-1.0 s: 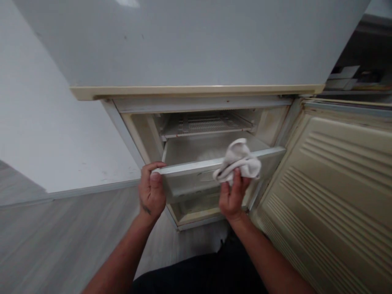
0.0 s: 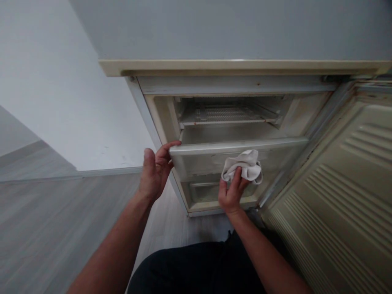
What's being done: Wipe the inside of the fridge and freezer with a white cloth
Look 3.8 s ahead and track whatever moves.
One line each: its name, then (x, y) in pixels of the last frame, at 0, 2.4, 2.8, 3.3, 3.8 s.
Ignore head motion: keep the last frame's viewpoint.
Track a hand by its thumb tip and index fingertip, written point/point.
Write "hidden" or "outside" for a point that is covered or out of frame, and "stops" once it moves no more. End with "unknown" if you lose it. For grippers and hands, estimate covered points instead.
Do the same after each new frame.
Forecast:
white cloth: (243, 167) (188, 184) (224, 173) (219, 229) (212, 236)
translucent plastic freezer drawer: (230, 159) (230, 143) stops
left hand: (145, 148)/(178, 144) (183, 240)/(179, 240) (184, 240)/(179, 241) (195, 227)/(196, 214) (206, 228)/(206, 222)
right hand: (223, 181)/(239, 167) (186, 201)/(183, 190) (239, 175)/(245, 160) (230, 221)/(229, 213) (223, 217)/(210, 226)

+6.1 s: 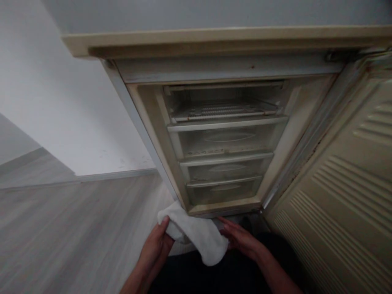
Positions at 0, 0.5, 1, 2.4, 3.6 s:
white cloth: (196, 231) (194, 234) (182, 235) (194, 230) (205, 235)
left hand: (172, 215)/(177, 210) (177, 210)/(178, 218) (168, 215)/(170, 224) (162, 232)/(164, 229) (191, 229)/(194, 223)
right hand: (225, 223)/(217, 218) (218, 217)/(217, 218) (194, 238)/(190, 240) (222, 217)/(218, 214) (226, 225)/(218, 211)

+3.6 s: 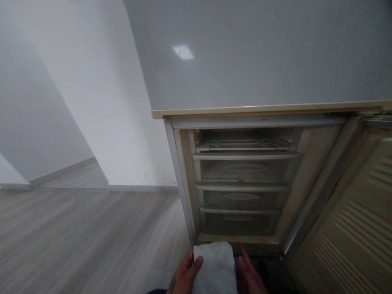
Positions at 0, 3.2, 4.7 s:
white cloth: (214, 268) (195, 198) (189, 195)
left hand: (202, 256)/(205, 251) (171, 280)/(171, 273) (171, 279)/(171, 273)
right hand: (237, 261)/(230, 243) (182, 194)/(195, 193) (191, 211)/(185, 193)

